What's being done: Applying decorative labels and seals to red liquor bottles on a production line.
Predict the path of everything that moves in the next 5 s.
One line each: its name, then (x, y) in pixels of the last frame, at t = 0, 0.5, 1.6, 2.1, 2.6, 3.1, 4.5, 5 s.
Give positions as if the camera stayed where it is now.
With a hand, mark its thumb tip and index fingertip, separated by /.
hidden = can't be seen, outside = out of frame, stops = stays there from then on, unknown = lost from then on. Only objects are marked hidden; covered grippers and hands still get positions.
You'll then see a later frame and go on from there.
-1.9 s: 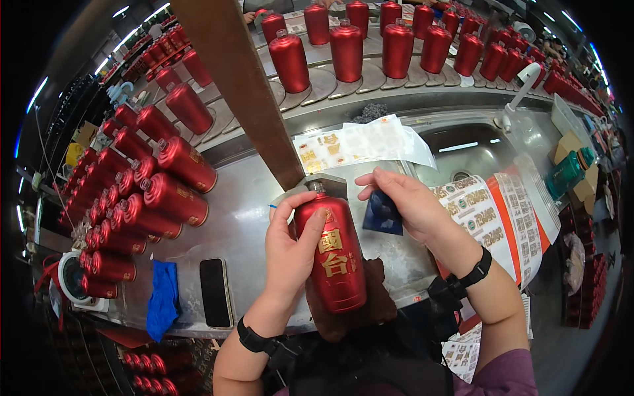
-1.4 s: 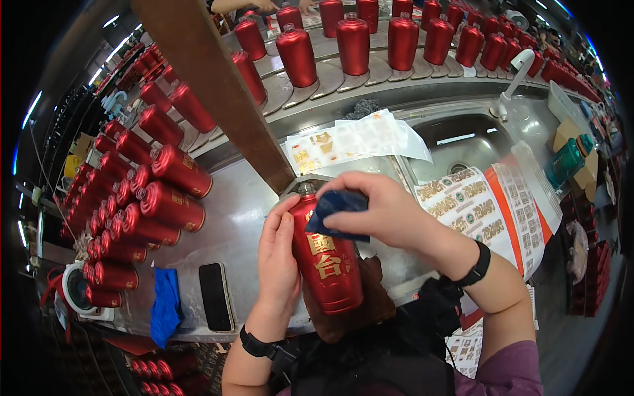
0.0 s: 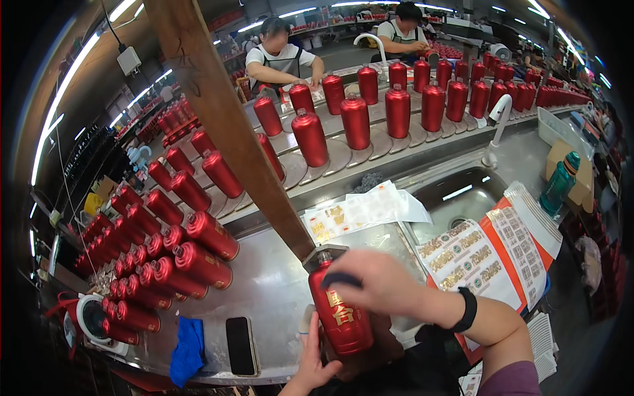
dark blue plastic scraper: (342, 280) (346, 266) (346, 258) (367, 303) (391, 286) (365, 326) (352, 240) (345, 359)
left hand: (340, 358)/(310, 311) (358, 355)/(311, 312) (354, 349)/(314, 307) (356, 349)/(313, 306) (359, 356)/(310, 304) (366, 353)/(312, 301) (361, 328)/(306, 286) (369, 349)/(306, 297)
right hand: (334, 286)/(334, 271) (335, 296)/(332, 282) (340, 273)/(340, 259) (367, 303)/(372, 291) (389, 289)/(389, 277) (372, 325)/(355, 317) (346, 251)/(344, 234) (359, 356)/(346, 352)

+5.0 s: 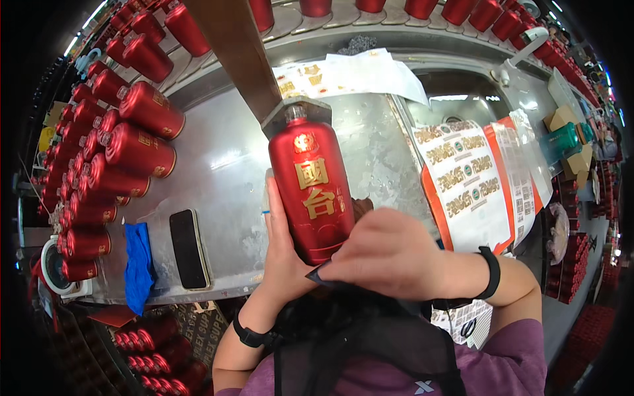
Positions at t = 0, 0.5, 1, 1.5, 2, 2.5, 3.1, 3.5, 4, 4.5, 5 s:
dark blue plastic scraper: (323, 276) (318, 191) (331, 188) (331, 187) (382, 174) (360, 139) (315, 174) (312, 152) (330, 119) (440, 154) (498, 183)
left hand: (347, 254)/(265, 176) (350, 260)/(265, 178) (355, 261)/(271, 178) (358, 260)/(274, 178) (351, 257)/(269, 179) (349, 256)/(268, 175) (350, 262)/(269, 181) (350, 262)/(270, 179) (346, 261)/(267, 176) (342, 255)/(266, 175) (327, 233)/(293, 159)
right hand: (342, 273)/(326, 266) (350, 201)/(335, 185) (361, 192)/(336, 176) (349, 196)/(324, 177) (372, 178)/(374, 162) (350, 159)/(348, 143) (320, 186)/(306, 168) (315, 166)/(306, 143) (325, 145)/(319, 129) (329, 231)/(315, 231) (499, 189)/(505, 163)

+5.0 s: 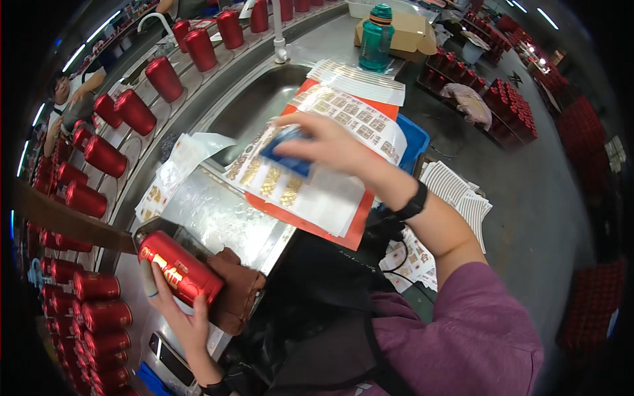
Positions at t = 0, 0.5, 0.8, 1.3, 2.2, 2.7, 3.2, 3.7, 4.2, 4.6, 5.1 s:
dark blue plastic scraper: (288, 150) (427, 144) (396, 119) (296, 111) (271, 192) (252, 280) (256, 266) (255, 264) (255, 265) (254, 265) (258, 254)
gold label strip with green seal: (248, 154) (248, 154) (248, 154) (250, 150) (196, 315) (203, 302) (203, 286) (204, 283) stops
left hand: (202, 291)/(152, 264) (213, 305)/(166, 285) (224, 326)/(181, 313) (207, 338)/(174, 329) (250, 337)/(176, 285) (204, 317)/(202, 316) (189, 297)/(192, 298) (189, 295)/(192, 297) (190, 297)/(192, 297) (189, 295)/(191, 297) (177, 293)/(165, 284)
right hand: (291, 155)/(282, 131) (414, 118)/(413, 132) (372, 98)/(376, 105) (267, 125)/(268, 115) (235, 302)/(222, 298) (219, 273)/(217, 269) (220, 252)/(219, 249) (220, 251)/(219, 249) (219, 251)/(219, 250) (218, 252)/(217, 250) (216, 238)/(211, 221)

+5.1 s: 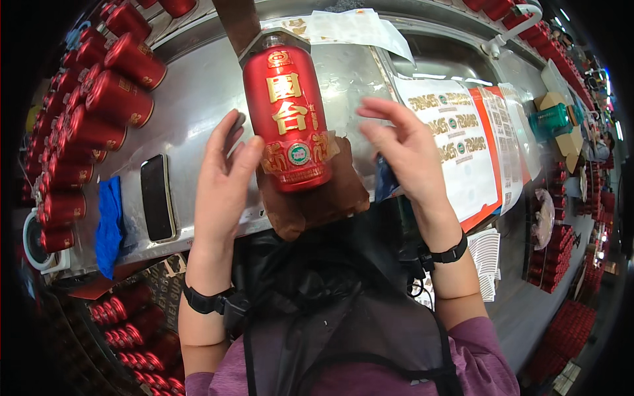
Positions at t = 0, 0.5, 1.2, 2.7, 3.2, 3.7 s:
dark blue plastic scraper: (385, 179) (359, 190) (363, 192) (342, 139) (345, 187) (348, 183)
gold label strip with green seal: (298, 154) (296, 153) (300, 152) (270, 161) (275, 157) (283, 152)
left hand: (254, 137)/(238, 114) (283, 142)/(258, 102) unknown
right hand: (362, 125)/(363, 103) (321, 146)/(317, 113) (324, 149)/(320, 113) (351, 138)/(345, 98) (311, 153)/(313, 121) (313, 144)/(311, 123)

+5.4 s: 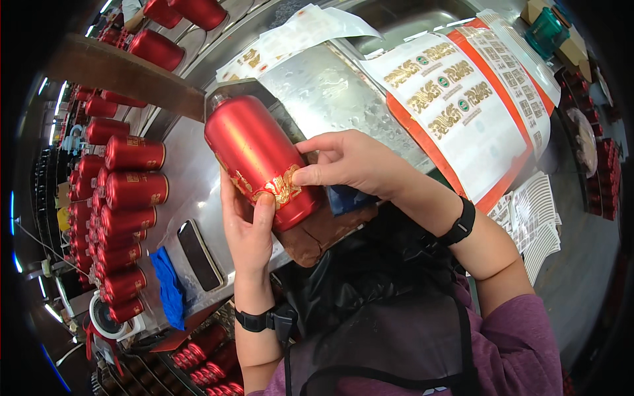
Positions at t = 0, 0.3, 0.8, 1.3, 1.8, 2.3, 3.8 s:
red liquor bottle with gold characters: (260, 159) (262, 160) (261, 159) (264, 159) (266, 157) (273, 154) (274, 153)
dark blue plastic scraper: (349, 199) (323, 150) (290, 183) (305, 221) (315, 172) (318, 116) (384, 157)
gold label strip with green seal: (276, 189) (281, 187) (275, 196) (284, 192) (278, 198) (297, 188) (305, 180)
left hand: (269, 190)/(231, 155) (270, 190)/(231, 154) (283, 204)/(228, 159) (312, 213)/(220, 164) (312, 211)/(224, 162) (313, 210)/(238, 165) (279, 191)/(270, 158)
right hand: (298, 179)/(299, 156) (316, 125)/(307, 119) (325, 185)/(302, 170) (328, 217)/(301, 216) (315, 174)/(309, 158) (314, 152)/(300, 140) (378, 161)/(374, 119)

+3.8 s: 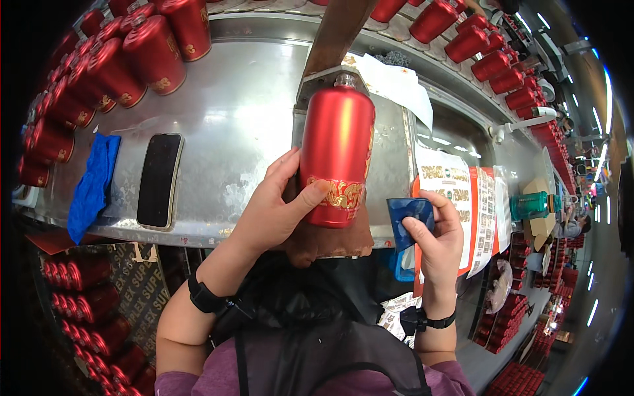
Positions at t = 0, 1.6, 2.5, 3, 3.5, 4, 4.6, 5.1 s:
dark blue plastic scraper: (409, 220) (409, 229) (344, 215) (349, 222) (370, 175) (333, 240) (353, 236) (384, 185)
left hand: (325, 188)/(318, 152) (335, 195)/(298, 131) (336, 227)/(298, 131) (344, 232)/(299, 129) (340, 230)/(299, 129) (324, 221)/(302, 133) (321, 225)/(308, 136) (323, 221)/(301, 131)
right hand: (406, 220)/(418, 192) (401, 236)/(410, 222) (360, 228)/(353, 208) (343, 230)/(336, 213) (362, 192)/(359, 178) (356, 242)/(336, 233) (365, 245)/(352, 226) (389, 203)/(376, 180)

